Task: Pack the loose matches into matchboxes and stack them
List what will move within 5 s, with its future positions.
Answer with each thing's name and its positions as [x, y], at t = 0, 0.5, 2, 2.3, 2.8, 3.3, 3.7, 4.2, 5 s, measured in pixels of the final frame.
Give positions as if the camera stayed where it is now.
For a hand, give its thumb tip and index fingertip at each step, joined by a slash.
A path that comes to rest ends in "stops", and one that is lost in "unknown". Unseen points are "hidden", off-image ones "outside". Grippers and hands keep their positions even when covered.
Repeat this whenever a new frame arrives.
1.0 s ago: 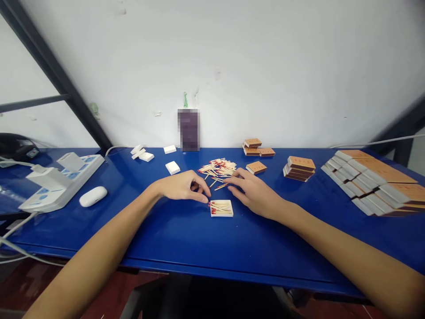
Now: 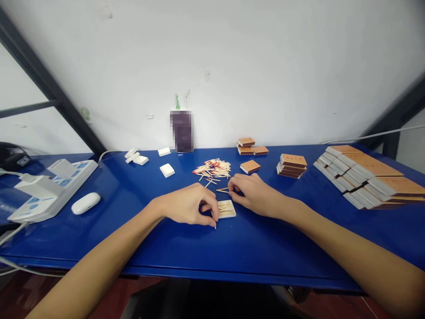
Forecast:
left hand: [217, 227]/[217, 224] [211, 224]/[216, 229] [204, 232]/[208, 234] [200, 228]/[203, 226] [214, 203]/[221, 200] [219, 218]/[211, 204] [183, 170]/[181, 169] [168, 166]/[168, 173] [217, 214]/[206, 206]
right hand: [230, 192]/[234, 196] [233, 194]/[219, 199] [225, 206]/[231, 209] [224, 204]/[230, 210] [232, 186]/[230, 186] [229, 195]/[232, 198] [219, 210]/[215, 207] [217, 205]/[221, 208] [223, 217]/[215, 206]

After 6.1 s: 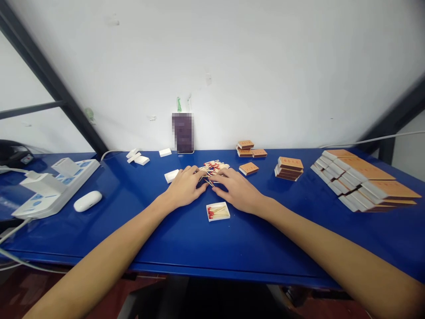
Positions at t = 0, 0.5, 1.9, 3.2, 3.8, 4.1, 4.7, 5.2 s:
red-tipped match: [210, 183] [211, 185] [228, 188] [223, 214] hidden hidden hidden hidden
red-tipped match: hidden hidden hidden hidden [205, 196] [205, 196] [211, 208] [220, 216]
red-tipped match: hidden hidden hidden [209, 180] [209, 180] [209, 180] [208, 180] [231, 193]
left hand: [207, 183]/[207, 177] [207, 185]/[211, 185] [219, 204]/[222, 202] [218, 218]/[210, 212] [205, 199]/[203, 193] [201, 197]/[201, 199] [210, 214]/[211, 215] [211, 202]/[216, 202]
right hand: [214, 187]/[208, 181] [220, 188]/[215, 191] [234, 189]/[235, 187] [221, 220]/[225, 217] [227, 215]/[230, 218] [220, 212]/[222, 212] [206, 182]/[210, 183] [241, 196]/[244, 198]

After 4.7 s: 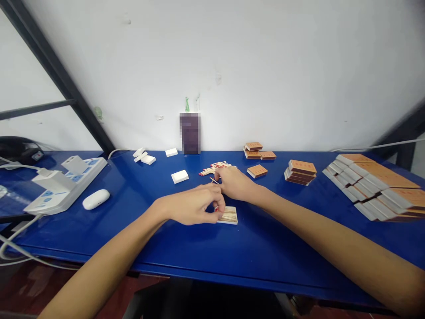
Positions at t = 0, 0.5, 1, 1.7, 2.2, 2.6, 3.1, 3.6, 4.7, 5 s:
white matchbox tray with matches: [226, 214] [226, 214] [227, 215] [228, 201] [227, 204] [227, 205] [228, 204] [227, 204] [227, 206] [230, 208]
red-tipped match: [220, 211] [229, 219] hidden hidden hidden hidden hidden hidden hidden hidden
red-tipped match: [216, 182] [240, 195] [228, 206] hidden hidden hidden hidden hidden hidden hidden
red-tipped match: hidden hidden hidden [232, 177] [234, 181] [227, 200] hidden hidden hidden hidden
left hand: [219, 216]/[220, 218] [220, 205]/[224, 204] [223, 214]/[226, 204] [228, 207]/[239, 198] [228, 213]/[233, 187] [224, 221]/[222, 195] [220, 210]/[227, 196] [221, 212]/[227, 198] [229, 218]/[229, 201] [230, 218]/[235, 206]
right hand: [213, 183]/[217, 184] [250, 199]/[253, 201] [234, 205]/[236, 207] [235, 178]/[235, 181] [242, 184]/[240, 185] [236, 203]/[232, 207] [236, 192]/[230, 195] [234, 199]/[237, 202] [231, 179]/[232, 177] [224, 179]/[225, 180]

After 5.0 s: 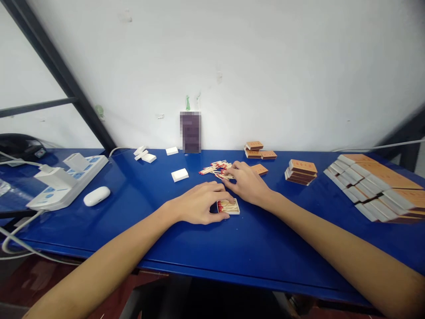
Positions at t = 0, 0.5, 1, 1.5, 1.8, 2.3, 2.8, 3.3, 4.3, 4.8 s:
red-tipped match: hidden [226, 179] [227, 183] [226, 206] [226, 205] [232, 206] [232, 205] [232, 203] hidden hidden
left hand: [228, 216]/[234, 204] [229, 222]/[233, 198] [226, 224]/[229, 199] [225, 223]/[216, 202] [226, 222]/[216, 203] [225, 210]/[219, 204] [225, 220]/[225, 202] [227, 219]/[225, 203] [227, 214]/[220, 199] [225, 217]/[234, 206]
right hand: [223, 178]/[225, 179] [228, 179]/[231, 182] [231, 185]/[234, 187] [233, 208]/[236, 211] [233, 204]/[235, 210] [235, 211]/[244, 209] [243, 210]/[246, 213] [242, 204]/[243, 203] [233, 183]/[233, 181] [232, 188]/[235, 191]

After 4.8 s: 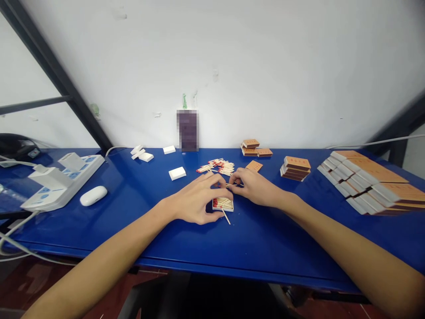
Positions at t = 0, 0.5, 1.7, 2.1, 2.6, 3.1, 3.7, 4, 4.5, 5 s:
white matchbox tray with matches: [223, 204] [223, 203] [226, 204] [226, 203] [226, 205] [225, 207] [223, 195] [219, 182] [218, 181] [219, 190]
orange matchbox sleeve: [254, 167] [254, 167] [254, 167] [254, 167] [254, 167] [252, 169] [253, 173] [250, 170] [237, 182] [231, 189]
red-tipped match: [230, 184] [230, 182] [222, 195] [225, 193] hidden hidden hidden hidden hidden hidden
left hand: [223, 213]/[231, 202] [226, 206]/[225, 207] [222, 211]/[218, 197] [212, 199]/[208, 203] [217, 199]/[213, 202] [225, 215]/[230, 202] [222, 203]/[231, 187] [219, 191]/[223, 177] [219, 187]/[221, 175] [220, 193]/[223, 176]
right hand: [229, 186]/[232, 188] [235, 184]/[237, 186] [225, 200]/[226, 203] [230, 196]/[234, 202] [231, 201]/[230, 201] [257, 174]/[244, 170] [255, 173]/[250, 170] [249, 176]/[244, 167] [231, 190]/[227, 179] [230, 197]/[219, 183]

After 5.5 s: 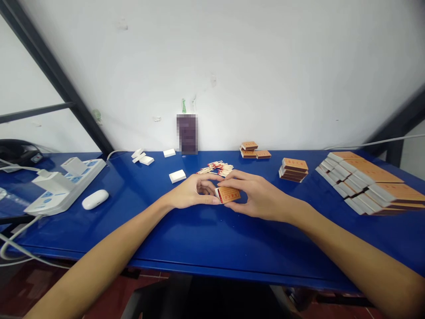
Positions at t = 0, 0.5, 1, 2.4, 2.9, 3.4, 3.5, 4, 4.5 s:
white matchbox tray with matches: [218, 196] [220, 190] [219, 189] [223, 189] [285, 162] hidden hidden hidden hidden
empty white matchbox tray: [177, 176] [177, 176] [177, 176] [177, 176] [177, 176] [180, 175] [181, 175] [223, 228] [227, 220]
orange matchbox sleeve: [230, 195] [232, 192] [233, 190] [234, 189] [296, 163] [290, 186] hidden hidden hidden
left hand: [221, 204]/[227, 182] [217, 195]/[226, 185] [222, 188]/[219, 184] [225, 189]/[226, 185] [220, 194]/[221, 194] [197, 178]/[195, 167] [189, 180]/[187, 167] [230, 248]/[237, 225] [224, 202]/[224, 196]
right hand: [227, 203]/[217, 192] [227, 199]/[226, 190] [228, 198]/[231, 189] [230, 197]/[224, 183] [291, 168]/[298, 161] [289, 187]/[289, 188] [274, 182]/[274, 183] [248, 167]/[250, 160] [256, 164]/[257, 163]

